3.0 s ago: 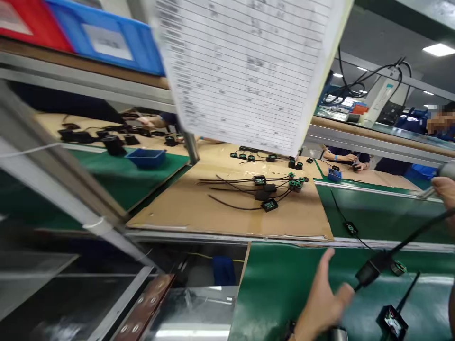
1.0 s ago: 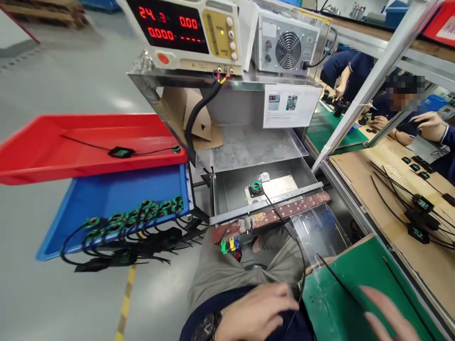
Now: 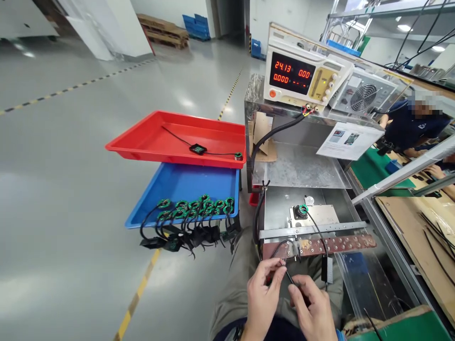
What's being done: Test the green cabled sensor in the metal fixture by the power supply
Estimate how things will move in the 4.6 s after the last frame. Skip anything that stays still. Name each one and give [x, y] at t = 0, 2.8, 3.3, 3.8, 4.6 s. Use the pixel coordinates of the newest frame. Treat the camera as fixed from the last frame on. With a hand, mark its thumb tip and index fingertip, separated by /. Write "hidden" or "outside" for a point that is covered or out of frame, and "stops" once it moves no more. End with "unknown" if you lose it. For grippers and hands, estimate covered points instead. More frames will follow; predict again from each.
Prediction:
right hand: [290, 290]/[289, 284] [278, 267]/[280, 272] [293, 231]/[294, 231] [299, 208]/[302, 208] [284, 281]/[281, 271]

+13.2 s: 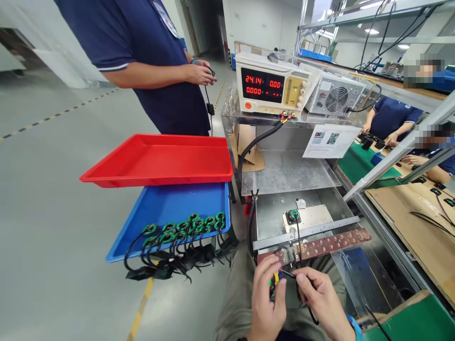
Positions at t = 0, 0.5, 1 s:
left hand: [281, 278]/[282, 264] [276, 278]/[280, 280] [269, 276]/[271, 289]
right hand: [296, 273]/[289, 282] [290, 284]/[286, 291] [280, 283]/[274, 286]

